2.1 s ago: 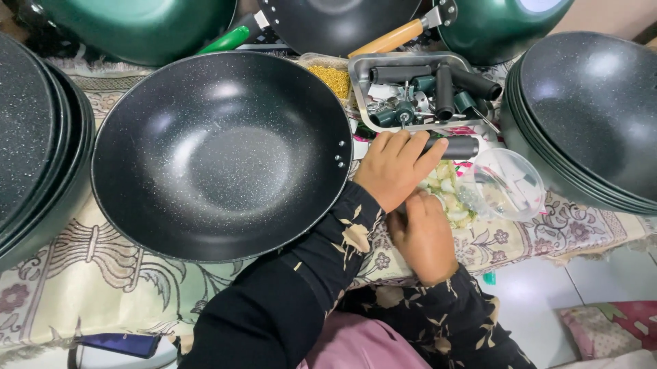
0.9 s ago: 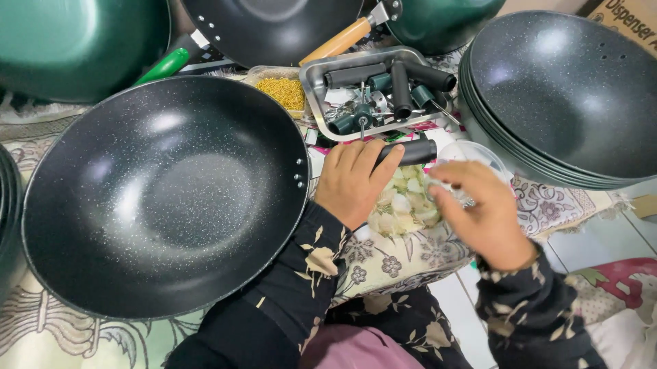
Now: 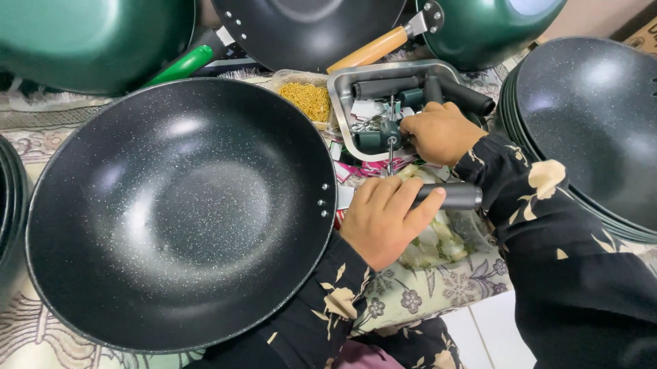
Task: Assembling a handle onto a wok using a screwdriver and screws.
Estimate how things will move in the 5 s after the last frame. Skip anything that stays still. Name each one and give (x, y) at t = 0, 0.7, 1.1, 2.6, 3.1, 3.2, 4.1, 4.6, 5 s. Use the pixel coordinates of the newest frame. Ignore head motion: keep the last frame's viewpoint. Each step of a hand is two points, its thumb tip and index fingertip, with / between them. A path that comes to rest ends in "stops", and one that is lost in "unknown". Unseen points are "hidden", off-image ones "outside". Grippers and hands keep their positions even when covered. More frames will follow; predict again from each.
long bare metal eye bolt: hidden hidden (403, 100) (621, 219) (486, 216) (501, 193) (445, 122) (423, 126) (424, 126)
left hand: (426, 196)/(444, 186) (426, 196)/(444, 187) (426, 196)/(447, 185) (422, 207)/(438, 186) (424, 207)/(441, 197) (438, 230)/(454, 220) (430, 242)/(424, 197) (456, 277)/(468, 263) (454, 278)/(467, 265)
right hand: (414, 140)/(409, 138) (416, 135)/(411, 135) (425, 107)/(420, 102) (601, 226)/(622, 226) (472, 237)/(481, 235) (492, 222)/(497, 215) (468, 146)/(464, 132) (437, 130)/(435, 122) (387, 147)/(392, 121)

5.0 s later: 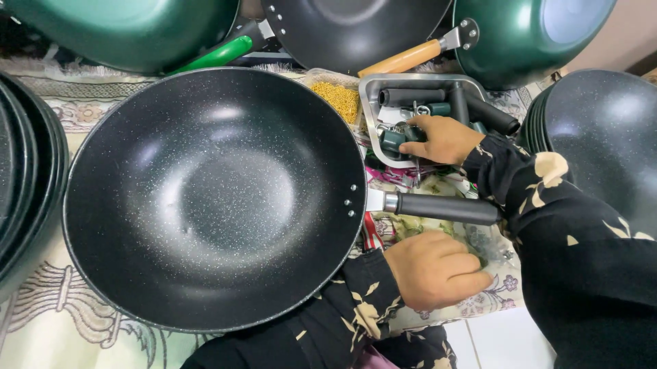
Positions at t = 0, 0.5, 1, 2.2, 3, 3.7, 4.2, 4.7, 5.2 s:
speckled black wok with black handle: (215, 199) (215, 199) (215, 199) (215, 199) (214, 188) (213, 191) (209, 192) (205, 188) (201, 188)
eye bolt with dark green end cap: (414, 135) (439, 131) (516, 268) outside (641, 326) (621, 337) (580, 316) (521, 278) (514, 280)
left hand: (473, 283)/(489, 272) (472, 277)/(484, 266) (445, 214)/(428, 163) (430, 279)/(433, 267) (473, 230)/(494, 196) (471, 261)/(490, 229) (468, 264)/(487, 234) (467, 256)/(490, 231) (476, 249)/(490, 229)
right hand: (408, 150)/(413, 125) (440, 150)/(436, 119) (489, 244)/(465, 203) (518, 324)/(521, 310) (646, 317)/(651, 314) (645, 327)/(651, 325) (599, 290)/(601, 285) (543, 249)/(543, 244) (523, 248)/(539, 233)

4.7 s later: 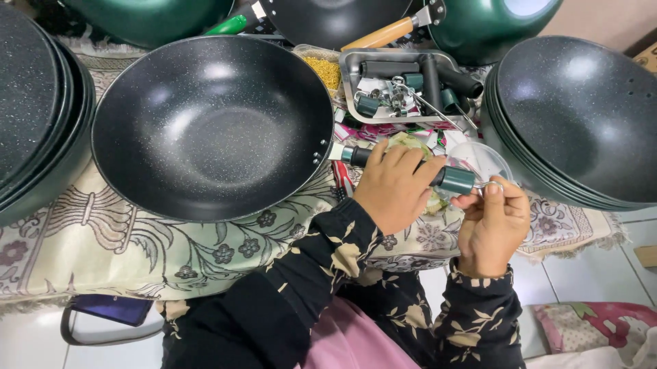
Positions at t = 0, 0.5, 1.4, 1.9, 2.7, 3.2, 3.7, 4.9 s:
speckled black wok with black handle: (212, 128) (210, 131) (227, 133) (228, 127) (227, 128) (224, 131) stops
eye bolt with dark green end cap: (457, 180) (453, 177) (461, 180) (462, 188) (465, 187) (465, 192) stops
left hand: (429, 187)/(441, 156) (438, 184)/(444, 157) (448, 183)/(459, 154) (444, 181)/(461, 163) (446, 182)/(457, 156) (442, 185)/(457, 167) (443, 185)/(457, 161) (441, 184)/(455, 161)
right hand: (499, 186)/(499, 181) (479, 182)/(494, 169) (461, 202)/(476, 173) (472, 194)/(474, 191) (468, 209)/(480, 179) (476, 198)/(479, 182) (496, 203)/(502, 189) (492, 210)/(502, 204)

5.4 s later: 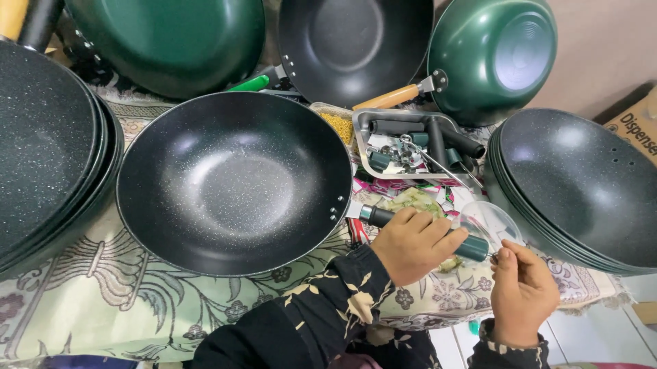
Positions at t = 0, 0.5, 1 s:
right hand: (506, 254)/(508, 247) (499, 266)/(510, 252) (503, 253)/(506, 238)

